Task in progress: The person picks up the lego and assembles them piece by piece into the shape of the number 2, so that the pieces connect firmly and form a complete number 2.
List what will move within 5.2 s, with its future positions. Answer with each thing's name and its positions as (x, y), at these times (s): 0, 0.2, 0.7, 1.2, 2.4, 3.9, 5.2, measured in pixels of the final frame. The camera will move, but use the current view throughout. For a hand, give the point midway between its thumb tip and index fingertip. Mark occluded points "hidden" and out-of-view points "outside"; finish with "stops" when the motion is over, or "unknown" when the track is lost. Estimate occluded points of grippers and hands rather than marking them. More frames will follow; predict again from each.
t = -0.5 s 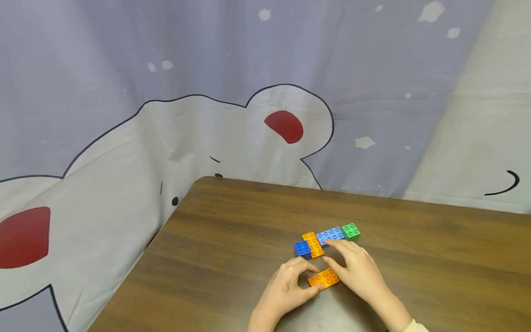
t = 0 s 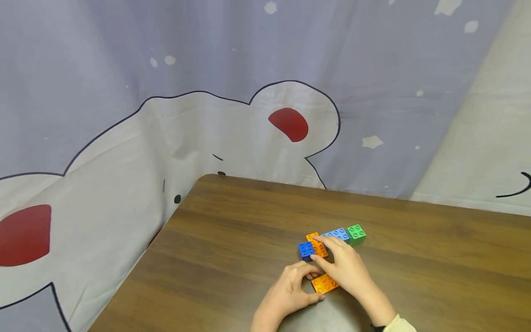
flat orange 2x4 lego plate: (325, 283) (326, 284) (328, 285) (329, 285) (331, 285) (338, 278) hidden
dark blue 2x2 lego brick: (306, 251) (306, 251) (306, 251) (313, 249) (327, 277) (324, 274) (322, 276)
right hand: (310, 245) (308, 246) (304, 248) (310, 248) (322, 276) stops

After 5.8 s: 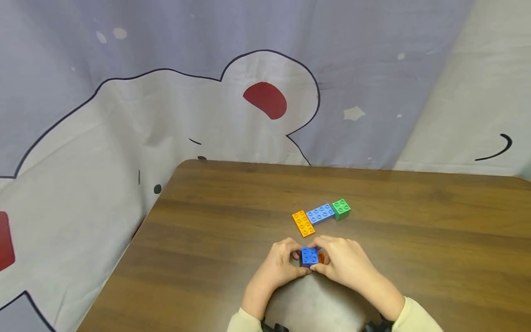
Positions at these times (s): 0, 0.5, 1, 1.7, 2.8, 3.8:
light blue 2x4 lego piece: (320, 214) (320, 214) (320, 214) (320, 214) (314, 212) (318, 245)
right hand: (307, 257) (306, 257) (312, 241) (325, 208) (310, 211) (314, 245)

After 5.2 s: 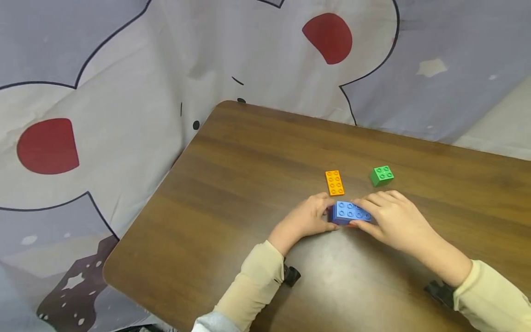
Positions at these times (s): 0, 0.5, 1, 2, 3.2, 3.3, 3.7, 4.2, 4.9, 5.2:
left hand: (335, 216) (344, 212) (344, 211) (342, 212) stops
right hand: (349, 214) (350, 214) (350, 214) (350, 213) (348, 214) (348, 214) (349, 214) (374, 184) stops

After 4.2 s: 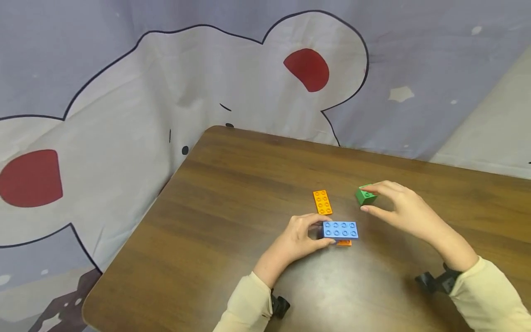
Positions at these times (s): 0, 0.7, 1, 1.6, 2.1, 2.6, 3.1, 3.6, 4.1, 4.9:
green 2x2 lego brick: (365, 196) (366, 195) (365, 196) (359, 199) (355, 212) (354, 222) (354, 226) stops
right hand: (358, 200) (358, 193) (358, 195) (351, 199) (348, 212) (347, 222) (346, 226) (345, 227) stops

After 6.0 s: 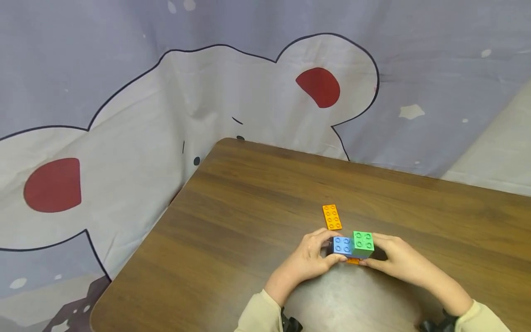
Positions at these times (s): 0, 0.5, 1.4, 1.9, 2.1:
flat orange 2x4 lego plate: (332, 217) (332, 217) (338, 215) (346, 217) (354, 208)
right hand: (355, 250) (353, 216) (331, 213) (341, 216) (348, 209)

